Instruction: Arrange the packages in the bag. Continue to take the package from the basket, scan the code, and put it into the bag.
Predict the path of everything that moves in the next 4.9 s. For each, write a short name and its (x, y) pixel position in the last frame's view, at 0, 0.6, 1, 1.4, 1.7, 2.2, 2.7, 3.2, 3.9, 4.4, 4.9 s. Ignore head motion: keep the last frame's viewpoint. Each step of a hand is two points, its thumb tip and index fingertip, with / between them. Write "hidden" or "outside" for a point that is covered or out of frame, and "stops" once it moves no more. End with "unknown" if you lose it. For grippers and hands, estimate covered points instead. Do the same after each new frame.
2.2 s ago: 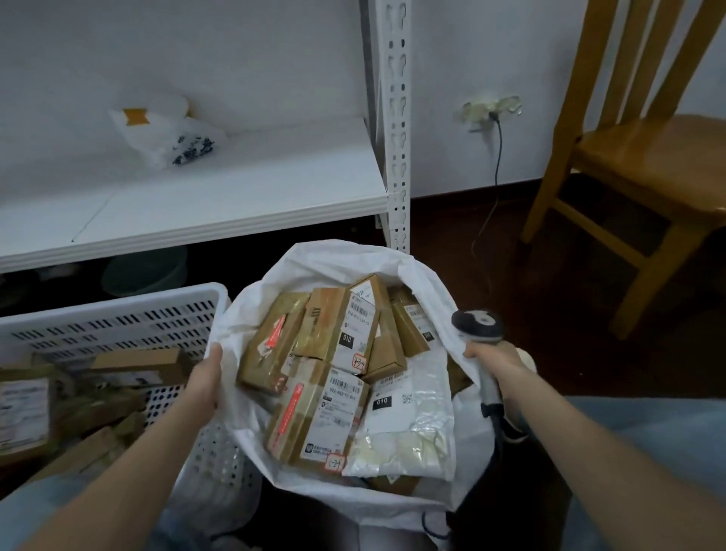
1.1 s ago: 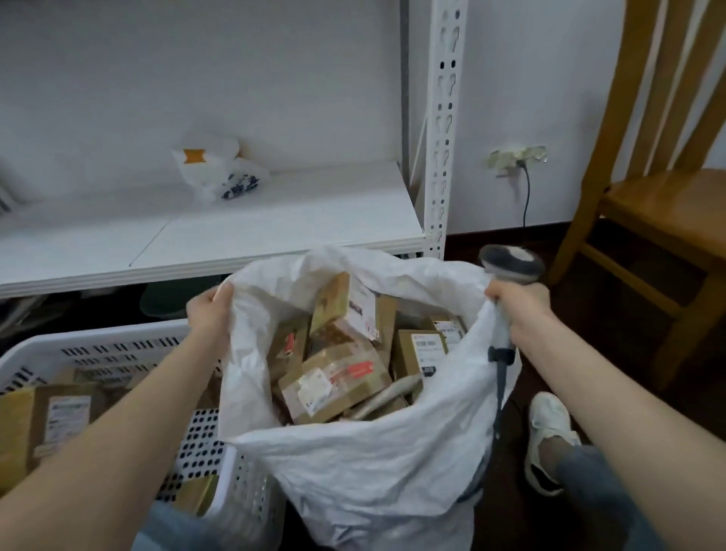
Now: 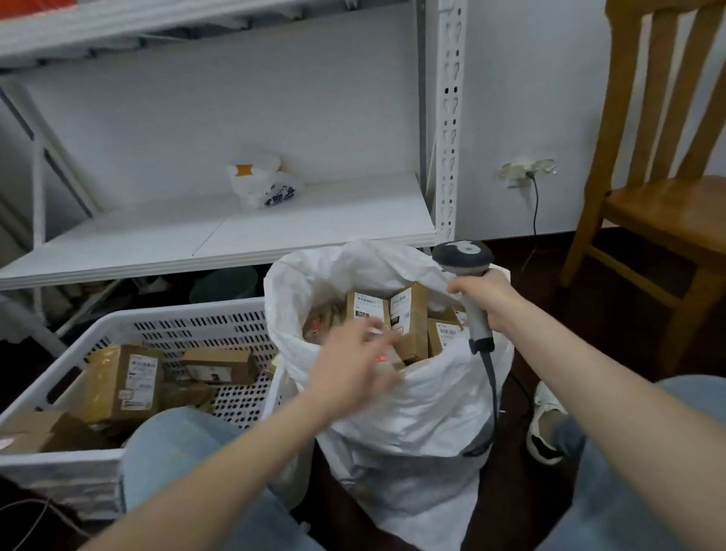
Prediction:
white woven sack: (391, 392) (384, 381) (388, 384) (381, 387) (376, 375) (376, 400) (396, 349) (395, 381) (393, 385) (402, 377) (425, 360)
handheld barcode scanner: (468, 278) (512, 271) (523, 262) (514, 257) (478, 236) (455, 268) (486, 204) (467, 231) (428, 284) (370, 292) (250, 328)
left hand: (402, 378)/(399, 331) (389, 309)/(374, 325) (483, 343)/(457, 281) (449, 358)/(445, 354) (396, 243)/(385, 229) (391, 275)/(375, 289) (378, 207)/(376, 211) (316, 294)/(325, 273) (336, 318)/(328, 302) (314, 351)/(296, 332) (212, 380)/(201, 367)
right hand: (447, 289)/(457, 279) (489, 282)/(500, 277) (496, 261)/(509, 263) (489, 259)/(504, 259) (459, 240)/(474, 240) (452, 284)/(460, 281) (480, 223)/(485, 215) (450, 241)/(460, 242) (400, 282)/(406, 294) (344, 290)/(346, 306) (227, 329)/(230, 335)

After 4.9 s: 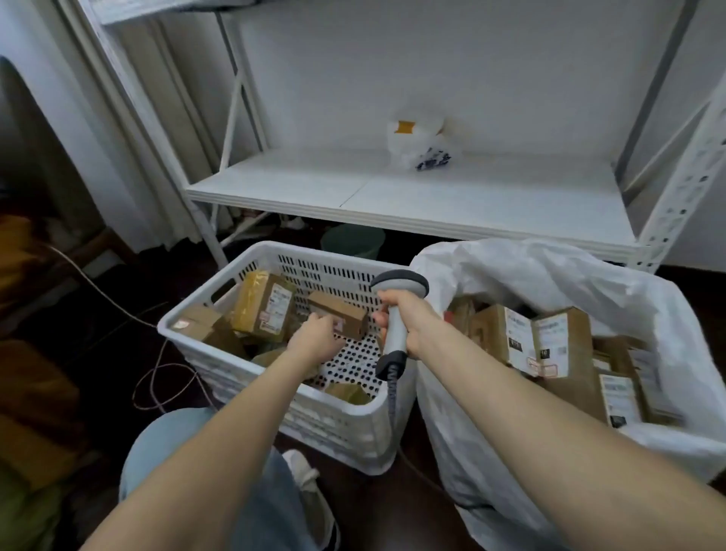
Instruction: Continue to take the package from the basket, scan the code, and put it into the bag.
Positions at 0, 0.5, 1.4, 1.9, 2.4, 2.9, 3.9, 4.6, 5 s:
handheld barcode scanner: (398, 304) (332, 307) (339, 306) (382, 293) (388, 318) (374, 331) (591, 275) (372, 308) (373, 335)
large yellow-taped cardboard box: (263, 304) (263, 304) (290, 301) (347, 294) (358, 309) (361, 322) (536, 310) (557, 372) (557, 372)
left hand: (344, 339)/(335, 322) (296, 315)/(276, 293) (282, 302)/(267, 294) (317, 300)/(318, 294) (340, 325)/(328, 307) (341, 334)/(330, 315) (535, 297)/(522, 310) (341, 334)/(336, 327) (359, 383)/(352, 367)
right hand: (376, 298)/(378, 306) (319, 302)/(318, 307) (323, 302)/(323, 307) (357, 288)/(363, 284) (364, 333)/(362, 337) (352, 350)/(350, 359) (556, 263)/(557, 267) (350, 305)/(353, 311) (354, 329)/(357, 339)

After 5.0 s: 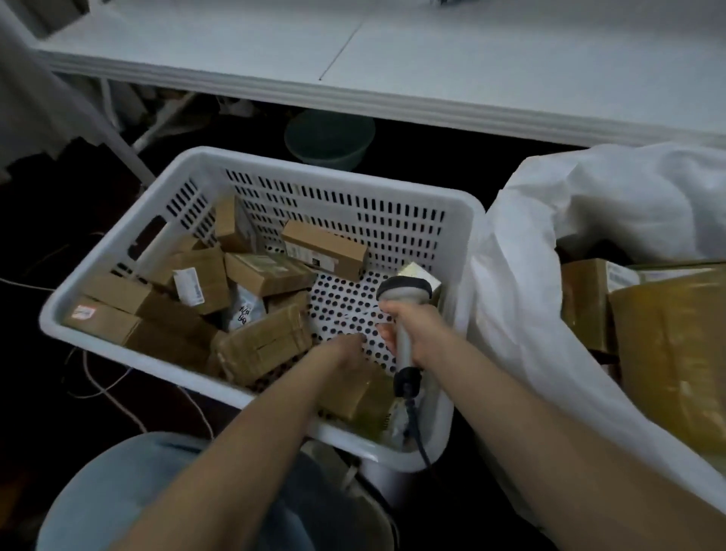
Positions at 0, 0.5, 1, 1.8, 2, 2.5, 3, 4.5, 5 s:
handheld barcode scanner: (405, 312) (395, 321) (403, 311) (533, 295) (562, 302) (562, 426) (564, 446) outside (396, 311)
small box with yellow-green tape: (357, 395) (319, 378) (337, 333) (441, 265) (447, 273) (420, 265) (399, 264) (563, 285) (578, 281)
left hand: (379, 367)/(362, 336) (327, 354)/(329, 350) (348, 314)/(325, 297) (390, 293)/(392, 286) (404, 302)/(404, 301) (410, 326)/(372, 288) (397, 330)/(358, 294) (586, 278)/(591, 255) (326, 328)/(313, 304)
right hand: (374, 306)/(378, 318) (368, 317)/(373, 325) (373, 307)/(373, 314) (475, 313)/(485, 285) (505, 317)/(514, 282) (494, 437)/(502, 473) (494, 475)/(504, 514) outside (358, 310)/(360, 316)

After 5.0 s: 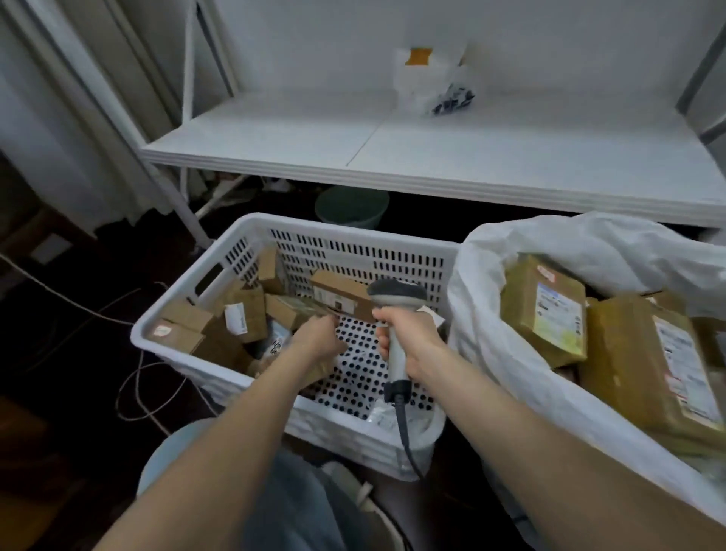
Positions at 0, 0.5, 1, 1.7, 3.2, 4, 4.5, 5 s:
handheld barcode scanner: (398, 316) (366, 329) (396, 345) (397, 347) (412, 291) (665, 338) (634, 365) (664, 399)
brown box with blue-marked shipping label: (309, 369) (302, 345) (356, 331) (367, 339) (357, 285) (574, 256) (537, 267) (533, 263)
left hand: (347, 342)/(337, 325) (306, 356)/(287, 343) (342, 347)/(339, 347) (359, 347)/(352, 351) (346, 290)/(351, 300) (507, 279)/(475, 259) (487, 289)/(461, 264) (487, 281)/(457, 250)
right hand: (371, 315)/(373, 320) (349, 330)/(350, 334) (374, 338)/(381, 349) (378, 341)/(395, 354) (384, 297)/(386, 291) (606, 322)/(596, 337) (580, 370)/(582, 392) (600, 403)/(602, 433)

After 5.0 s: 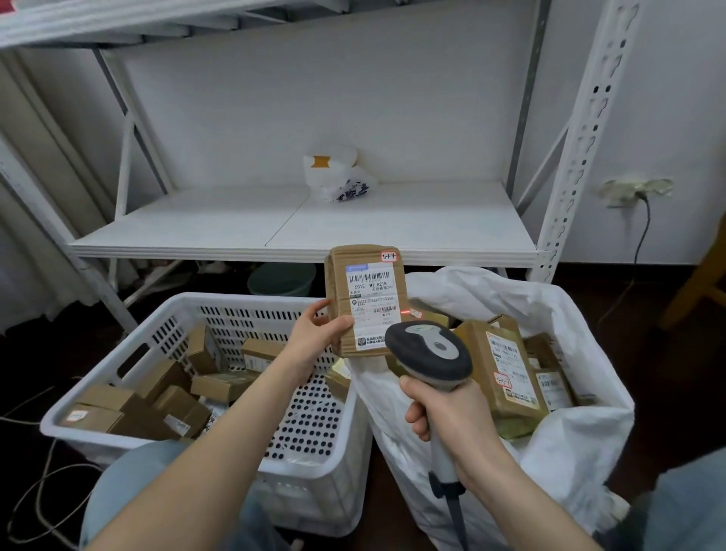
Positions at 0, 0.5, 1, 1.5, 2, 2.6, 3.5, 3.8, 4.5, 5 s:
white woven sack: (493, 415) (493, 415) (493, 415) (493, 415) (423, 412) (432, 410) (525, 412) stops
handheld barcode scanner: (431, 370) (434, 366) (542, 288) (675, 312) (701, 293) (665, 313) (309, 366) (298, 356) (308, 367) (317, 370)
brown box with blue-marked shipping label: (369, 300) (366, 297) (478, 284) (543, 326) (565, 339) (578, 386) stops
flat brown box labelled 12V4A-5525: (262, 356) (262, 356) (262, 356) (262, 356) (262, 356) (262, 356) (262, 356) (262, 356) (277, 354) (305, 378)
left hand: (353, 319)/(335, 300) (352, 316)/(331, 299) (475, 275)/(453, 288) (547, 304)/(508, 321) (561, 326)/(537, 337) (567, 373)/(569, 367) (264, 377)/(266, 369) (254, 383)/(254, 371) (264, 347)/(245, 335) (276, 387)/(276, 366)
right hand: (400, 381)/(400, 400) (402, 375)/(402, 392) (510, 278)/(507, 287) (621, 314)/(649, 325) (661, 314)/(672, 310) (628, 310)/(630, 320) (285, 361)/(287, 374) (277, 353)/(281, 360) (295, 367)/(293, 371) (303, 369)/(303, 374)

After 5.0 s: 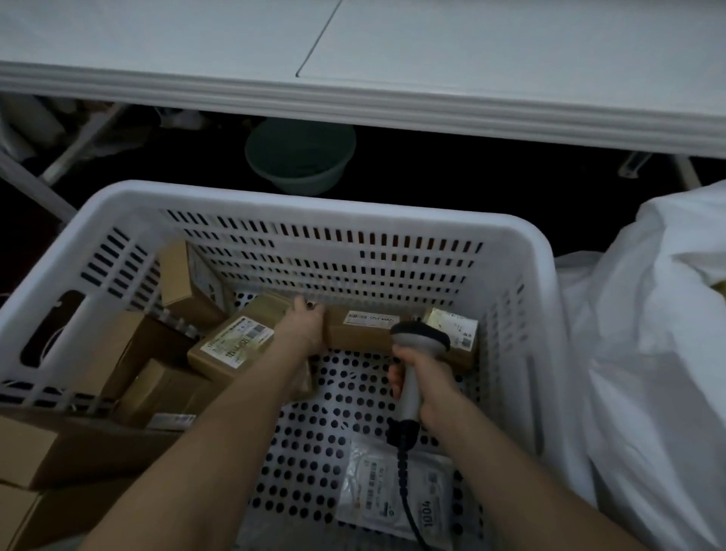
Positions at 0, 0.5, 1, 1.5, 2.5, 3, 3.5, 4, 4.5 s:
handheld barcode scanner: (415, 356) (417, 367) (438, 384) outside hidden hidden hidden hidden hidden
flat brown box labelled 12V4A-5525: (365, 329) (365, 344) (367, 352) (360, 413) (633, 471) (463, 401) (418, 403) (437, 370) outside
left hand: (325, 352)/(318, 311) (340, 339)/(318, 340) (350, 347)/(322, 325) (233, 320)/(242, 315) (382, 465)/(238, 295) (304, 533)/(301, 446) (288, 516)/(265, 432) (264, 550)/(275, 473) outside
right hand: (388, 351)/(389, 359) (389, 364)/(390, 370) (400, 382)/(399, 391) outside/(590, 502) unknown

